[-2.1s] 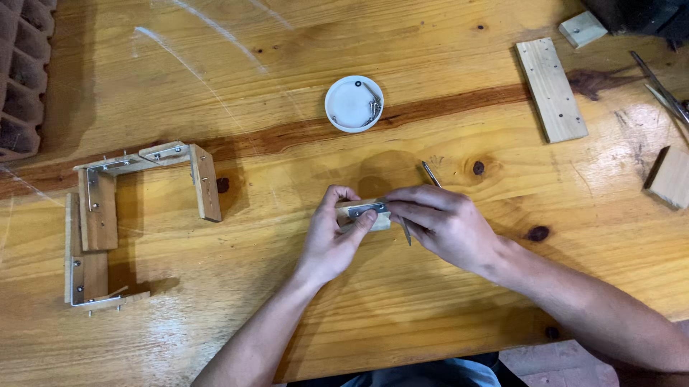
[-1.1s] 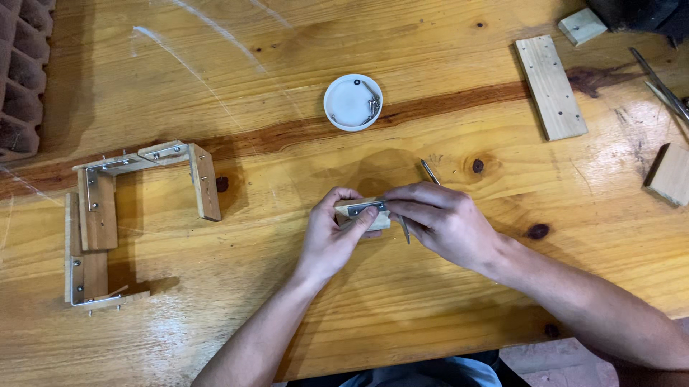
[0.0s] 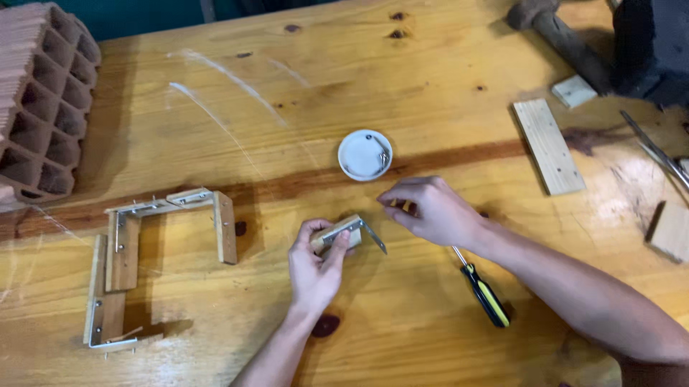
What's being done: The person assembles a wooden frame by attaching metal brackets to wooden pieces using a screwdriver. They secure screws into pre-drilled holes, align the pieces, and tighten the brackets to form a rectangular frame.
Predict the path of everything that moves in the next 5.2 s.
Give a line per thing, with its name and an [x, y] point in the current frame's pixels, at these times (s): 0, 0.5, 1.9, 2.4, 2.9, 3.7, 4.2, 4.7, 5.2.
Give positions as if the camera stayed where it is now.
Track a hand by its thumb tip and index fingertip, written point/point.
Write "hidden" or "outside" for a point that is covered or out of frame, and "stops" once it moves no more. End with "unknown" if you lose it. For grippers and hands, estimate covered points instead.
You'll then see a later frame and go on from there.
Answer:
small wooden block with metal L-bracket: [338, 234] [336, 234] [344, 248] [345, 246] [344, 244] [351, 239] [349, 240] [344, 234] [344, 236]
black and yellow screwdriver: [474, 277] [474, 277] [474, 277] [474, 277] [474, 277] [480, 271] [487, 267] [418, 280] [422, 276]
small silver screw: hidden hidden hidden [357, 243] [356, 242] hidden hidden [359, 227] [361, 230]
left hand: [345, 232]/[335, 225] [340, 232]/[331, 225] [356, 242]/[346, 235] [356, 240]/[346, 233] [354, 240]/[345, 233] [359, 240]/[345, 239] [359, 238]/[341, 239] stops
right hand: [389, 210]/[384, 204] [356, 173]/[352, 172] [358, 243]/[356, 248] [355, 241]/[363, 245] [356, 242]/[361, 246] [457, 291]/[461, 256] [473, 289]/[474, 266] [427, 295]/[421, 274] [433, 291]/[426, 273]

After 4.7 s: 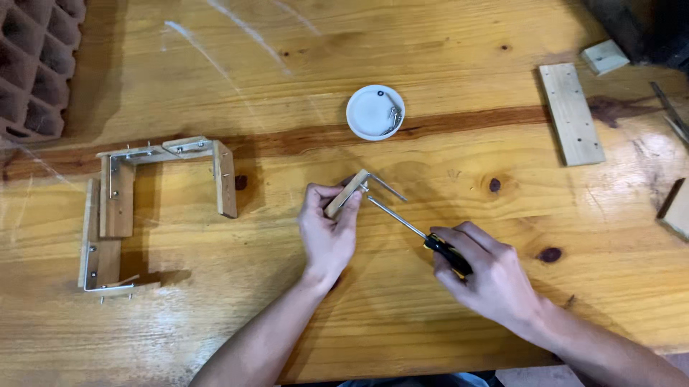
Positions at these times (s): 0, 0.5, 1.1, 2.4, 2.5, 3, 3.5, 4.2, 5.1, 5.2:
small wooden block with metal L-bracket: [348, 195] [348, 196] [351, 200] [355, 206] [356, 207] [352, 200] [346, 197] stops
black and yellow screwdriver: [427, 239] [430, 237] [432, 241] [434, 243] [435, 246] [438, 243] [444, 231] [452, 221] stops
small silver screw: [364, 188] [366, 191] [368, 193] [371, 199] [372, 200] [373, 197] [352, 184] hidden hidden hidden
left hand: [358, 195]/[343, 194] [359, 197]/[344, 197] [362, 200]/[349, 202] [367, 207]/[354, 210] [366, 207]/[354, 210] [365, 203]/[350, 202] [346, 191]/[333, 189] [356, 194]/[341, 187] stops
right hand: [431, 258]/[426, 237] [436, 256]/[431, 237] [433, 265]/[435, 235] [443, 254]/[434, 244] [441, 259]/[434, 251] [445, 254]/[436, 254] [450, 246]/[447, 231] [447, 237]/[455, 212] [391, 120]/[390, 112] [392, 118]/[390, 114]

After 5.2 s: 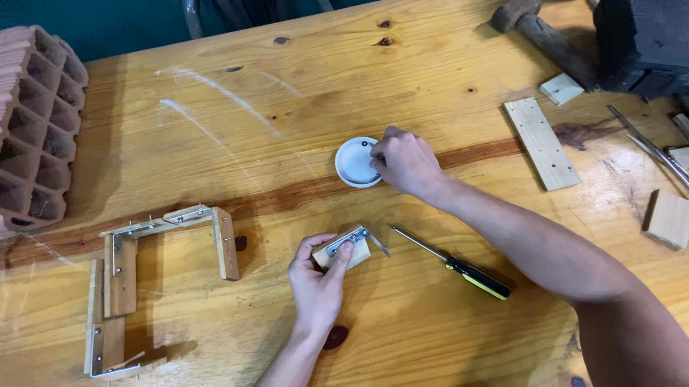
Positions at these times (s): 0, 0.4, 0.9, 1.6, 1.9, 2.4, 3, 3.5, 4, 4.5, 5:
small wooden block with metal L-bracket: [342, 248] [342, 250] [345, 247] [362, 241] stops
black and yellow screwdriver: [451, 263] [451, 263] [451, 263] [451, 263] [451, 263] [451, 263] [436, 257] [445, 261] [451, 288] [428, 280] [431, 282]
left hand: [352, 246]/[339, 237] [352, 245]/[338, 234] [350, 246]/[340, 233] [349, 257]/[350, 225] [350, 256]/[351, 225] [354, 256]/[354, 227] [346, 248]/[351, 226] [348, 249]/[358, 231] [345, 257]/[346, 233] [351, 254]/[350, 234] [355, 255]/[354, 233]
right hand: [378, 164]/[376, 161] [383, 164]/[384, 162] [366, 277]/[362, 283] [362, 263]/[356, 262] [362, 264]/[353, 265] [366, 259]/[364, 256] [422, 282]/[425, 283] [458, 282]/[463, 257] [462, 303]/[462, 285] [438, 299]/[437, 284] [439, 305]/[445, 288]

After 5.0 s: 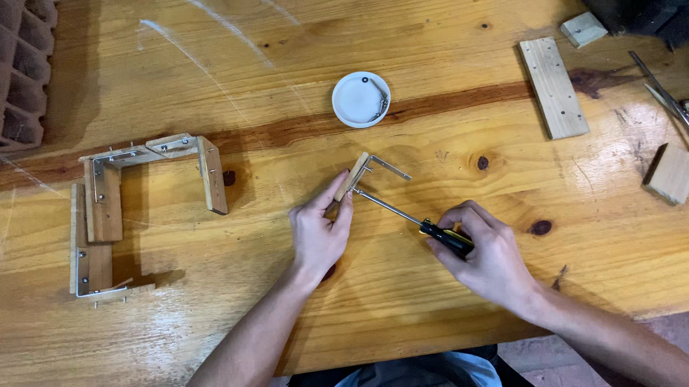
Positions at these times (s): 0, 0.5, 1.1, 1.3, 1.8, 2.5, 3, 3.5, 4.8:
small wooden block with metal L-bracket: [353, 176] [355, 177] [354, 177] [354, 177] [356, 178] [356, 179] [351, 176] [363, 194] [380, 215]
black and yellow screwdriver: [424, 226] [423, 225] [422, 227] [422, 227] [423, 229] [422, 229] [425, 227] [489, 212] [495, 218]
small silver screw: [368, 169] [370, 169] [368, 169] [370, 169] [372, 170] [372, 170] [366, 166] [375, 177] [394, 203]
small silver screw: [355, 190] [357, 190] [357, 190] [356, 189] [358, 191] [357, 192] [350, 185] [353, 192] [369, 211]
left hand: [349, 193]/[349, 170] [349, 194]/[352, 171] [349, 195]/[352, 172] [351, 195]/[354, 173] [351, 196]/[355, 173] [351, 196]/[356, 173] [346, 191]/[347, 169] [352, 198]/[352, 175] [365, 224]/[380, 206]
right hand: [430, 246]/[438, 229] [429, 247]/[436, 224] [430, 243]/[431, 226] [437, 232]/[425, 229] [432, 237]/[425, 225] [427, 239]/[425, 226] [434, 238]/[427, 220] [485, 226]/[487, 209] [420, 220]/[414, 206]

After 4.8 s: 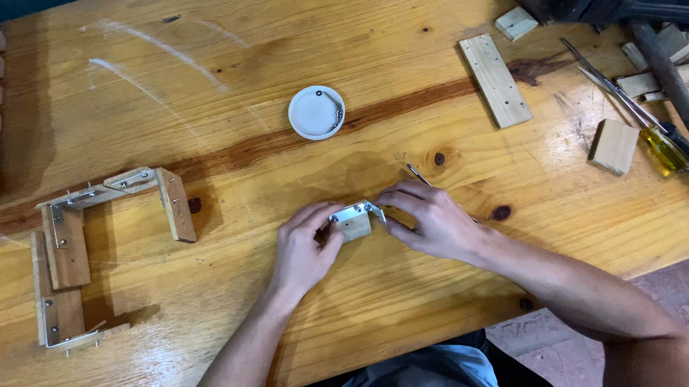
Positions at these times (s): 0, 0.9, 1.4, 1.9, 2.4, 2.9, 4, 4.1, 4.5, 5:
small wooden block with metal L-bracket: [351, 221] [345, 223] [345, 223] [345, 223] [345, 223] [345, 223] [322, 219] [305, 212] [276, 204] [286, 206]
long wooden plank with drilled holes: [495, 81] [495, 81] [495, 81] [492, 79] [387, 144] [347, 178] [341, 180] [340, 188] [335, 192] [343, 191]
left hand: [334, 232]/[346, 213] [356, 180]/[355, 160] [455, 73]/[455, 59] [440, 65]/[445, 42] [321, 175]/[323, 150] [331, 232]/[308, 207] [335, 242]/[311, 205] [320, 232]/[293, 196] [295, 216]/[264, 181] [318, 223]/[288, 184]
right hand: [384, 221]/[376, 209] [449, 184]/[446, 171] [495, 145]/[526, 108] [507, 139]/[532, 97] [441, 166]/[440, 125] [401, 191]/[389, 156] [367, 204]/[358, 197] [354, 196]/[342, 190] [336, 195]/[330, 187] [346, 215]/[337, 191]

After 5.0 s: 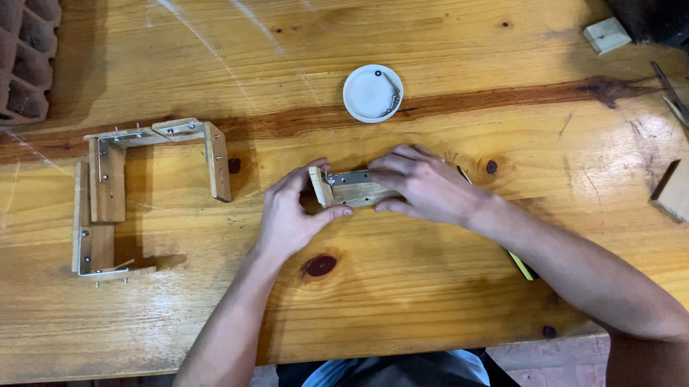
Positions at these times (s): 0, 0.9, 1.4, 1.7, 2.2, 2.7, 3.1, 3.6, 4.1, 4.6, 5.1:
small wooden block with metal L-bracket: [322, 187] [323, 206] [320, 208] [321, 208] [321, 208] [323, 207] [330, 215] [338, 218] [388, 247] [388, 259] [387, 270]
left hand: [354, 212]/[330, 167] [351, 219]/[336, 189] [345, 218]/[333, 194] [346, 216]/[334, 192] [345, 218]/[335, 193] [346, 227]/[333, 173] [348, 246]/[329, 161] [337, 256]/[331, 162] [358, 210]/[332, 161] [348, 201]/[327, 165] [349, 200]/[333, 178]
right hand: [380, 208]/[376, 182] [379, 206]/[371, 185] [382, 210]/[378, 185] [380, 208]/[378, 187] [378, 207]/[378, 191] [376, 203]/[375, 189] [373, 201]/[373, 187] [371, 196]/[371, 181] [366, 198]/[365, 183] [370, 322]/[361, 320] [378, 261]/[381, 265]

